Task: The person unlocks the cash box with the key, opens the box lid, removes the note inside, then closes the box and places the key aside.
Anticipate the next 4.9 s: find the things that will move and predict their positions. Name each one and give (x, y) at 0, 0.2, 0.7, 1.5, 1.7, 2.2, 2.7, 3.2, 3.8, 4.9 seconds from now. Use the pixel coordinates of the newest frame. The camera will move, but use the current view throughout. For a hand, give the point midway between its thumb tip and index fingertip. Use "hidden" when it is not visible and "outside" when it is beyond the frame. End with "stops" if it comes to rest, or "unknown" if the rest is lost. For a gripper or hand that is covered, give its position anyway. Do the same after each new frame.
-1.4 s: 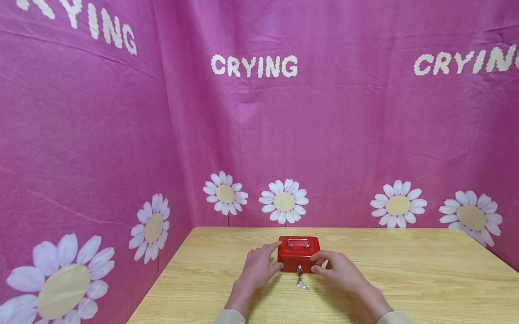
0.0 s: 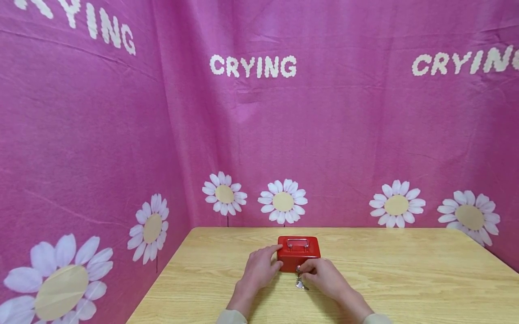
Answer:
right hand: (302, 269) (302, 270) (303, 270) (305, 265) (308, 262) (318, 249) (321, 249) (321, 252) (319, 255) (319, 249)

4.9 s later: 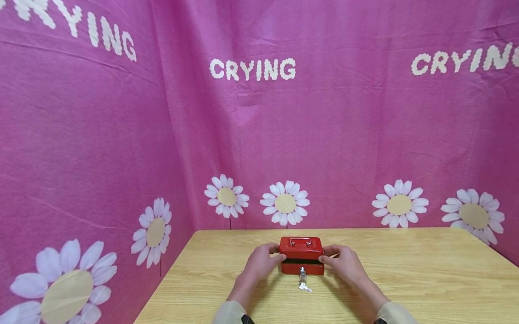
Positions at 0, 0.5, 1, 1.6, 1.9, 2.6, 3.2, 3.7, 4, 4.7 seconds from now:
red metal cash box: (302, 256) (302, 255) (301, 252) (302, 248) stops
left hand: (286, 247) (285, 239) (285, 233) (287, 227) (287, 227) (289, 240) (291, 248) stops
right hand: (321, 250) (321, 242) (321, 234) (319, 228) (319, 227) (319, 233) (316, 244) stops

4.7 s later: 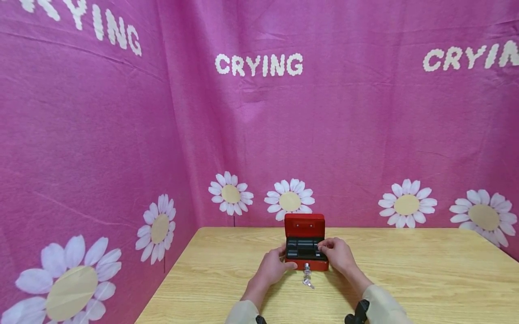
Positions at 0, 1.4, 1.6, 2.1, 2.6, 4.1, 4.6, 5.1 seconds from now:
black plastic coin tray: (307, 249) (334, 243) (339, 242) (347, 244) stops
right hand: (321, 244) (346, 238) (350, 237) (359, 239) (362, 240) (359, 239) (360, 237) (353, 237)

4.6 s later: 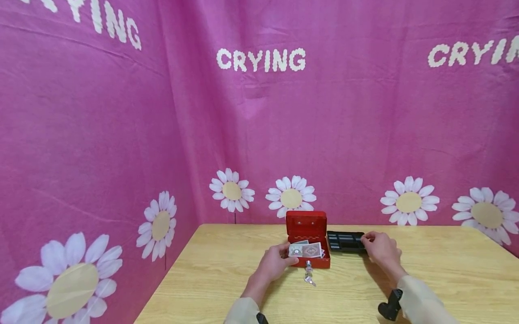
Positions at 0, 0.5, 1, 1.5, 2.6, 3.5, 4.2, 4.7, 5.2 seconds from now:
right hand: (362, 234) (355, 234) (344, 234) (338, 239) (324, 244) (322, 247) stops

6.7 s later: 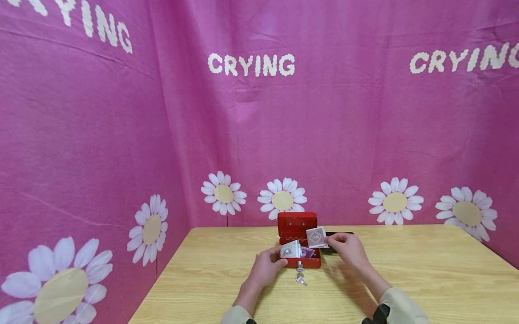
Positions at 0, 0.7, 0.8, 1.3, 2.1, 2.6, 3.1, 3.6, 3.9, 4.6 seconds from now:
folded pinkish-brown banknote: (316, 238) (327, 242) (327, 242) (332, 249) (332, 257) stops
right hand: (326, 238) (336, 240) (337, 241) (341, 247) (342, 255) (343, 256) (344, 254) (344, 250) (338, 244) (322, 242)

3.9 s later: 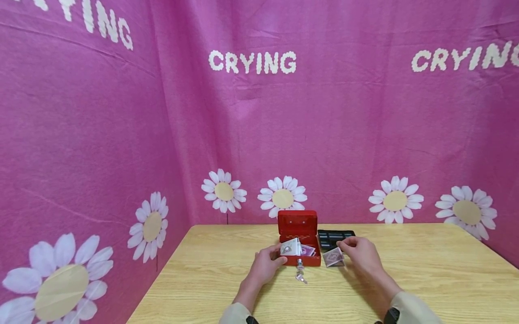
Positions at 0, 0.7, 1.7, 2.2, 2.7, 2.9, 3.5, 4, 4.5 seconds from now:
right hand: (338, 242) (322, 240) (310, 243) (304, 244) stops

